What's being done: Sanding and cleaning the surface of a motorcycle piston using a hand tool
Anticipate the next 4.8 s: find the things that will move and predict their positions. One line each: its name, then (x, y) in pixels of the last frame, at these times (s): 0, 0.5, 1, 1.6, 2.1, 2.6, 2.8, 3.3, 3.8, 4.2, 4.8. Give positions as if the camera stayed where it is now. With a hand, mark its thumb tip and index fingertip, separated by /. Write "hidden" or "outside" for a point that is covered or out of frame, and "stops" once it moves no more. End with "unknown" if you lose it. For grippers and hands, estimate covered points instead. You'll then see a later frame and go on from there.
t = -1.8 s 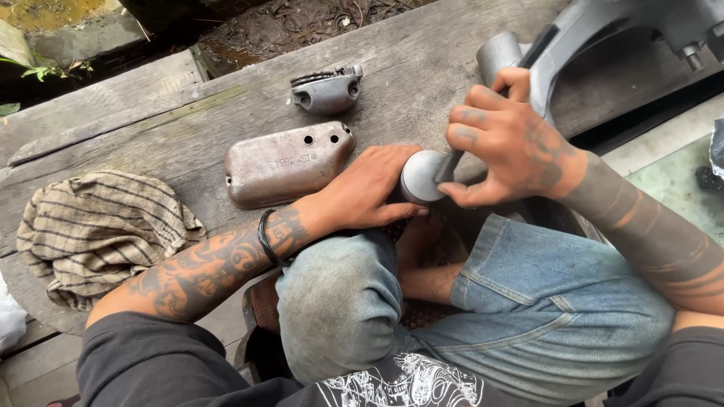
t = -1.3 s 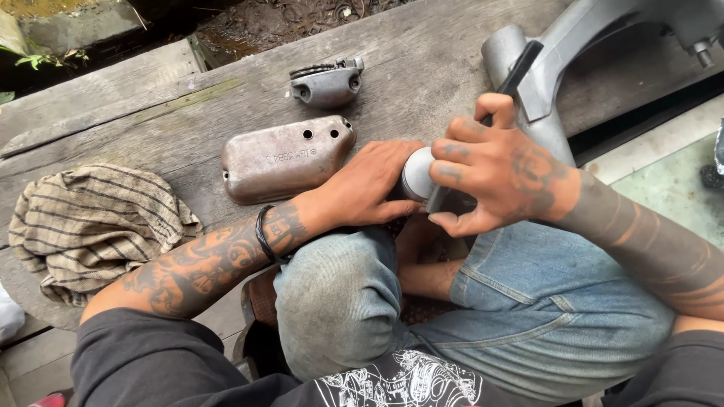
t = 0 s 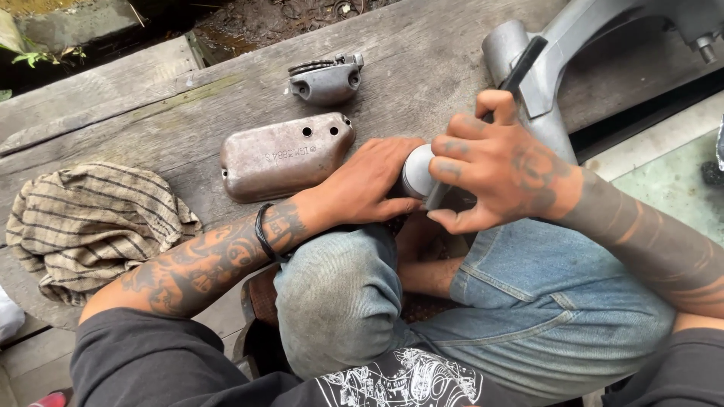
silver motorcycle piston: (419, 172) (425, 171) (416, 172) (425, 173) (424, 178) (424, 187) (422, 186) (421, 191) (420, 195) (418, 196) (425, 199)
long dark sanding file: (485, 122) (514, 93) (479, 129) (493, 113) (484, 111) (496, 120) (501, 105) (488, 119) (491, 121) (482, 127) (482, 121)
left hand: (425, 208)/(429, 148) (429, 210)/(429, 149) (421, 206)/(428, 149) (428, 208)/(429, 151) (427, 210)/(430, 152) (419, 217)/(425, 161) (420, 219)/(423, 166) (419, 223)/(422, 170) (419, 226)/(422, 172) (420, 228)/(422, 175) (413, 222)/(429, 170)
right hand: (428, 207)/(452, 166) (437, 180)/(474, 141) (422, 208)/(448, 169) (429, 183)/(468, 146) (428, 176)/(471, 139) (425, 205)/(472, 167) (433, 182)/(479, 145) (429, 195)/(464, 157) (430, 191)/(466, 157) (431, 200)/(463, 162) (435, 197)/(462, 159)

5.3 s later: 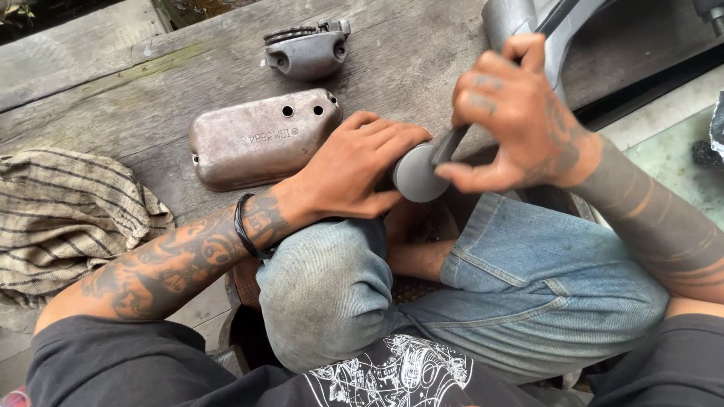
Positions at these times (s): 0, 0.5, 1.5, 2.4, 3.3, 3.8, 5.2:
silver motorcycle piston: (420, 173) (415, 157) (411, 150) (401, 149) (403, 150) (413, 146) (414, 142)
long dark sanding file: (500, 81) (493, 80) (489, 88) (484, 105) (484, 104) (494, 92) (483, 92)
left hand: (400, 195)/(428, 140) (418, 194)/(419, 130) (407, 189)/(413, 120) (413, 186)/(407, 121) (411, 186)/(412, 118) (419, 184)/(411, 117) (417, 181)/(407, 112)
right hand: (432, 171)/(469, 127) (431, 166)/(466, 123) (423, 175)/(460, 130) (427, 178)/(448, 139) (425, 181)/(448, 137) (434, 166)/(457, 121) (429, 164)/(464, 122)

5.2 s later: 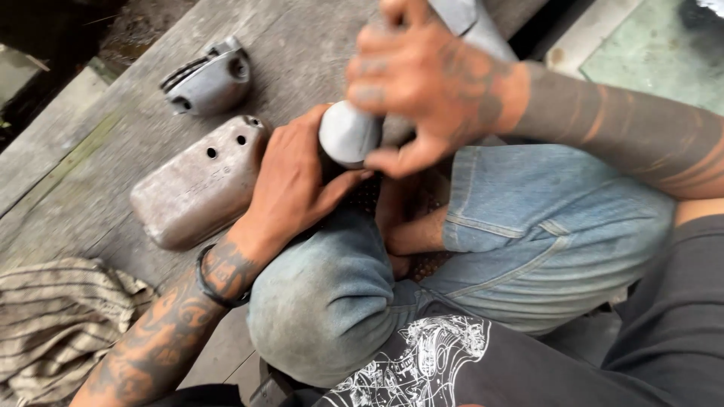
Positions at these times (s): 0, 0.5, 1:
long dark sanding file: (385, 62) (389, 80) (393, 41)
left hand: (366, 173)/(329, 107) (366, 175)/(338, 112) (370, 178)/(341, 115)
right hand: (360, 157)/(379, 101) (361, 174)/(373, 118) (369, 141)/(397, 79)

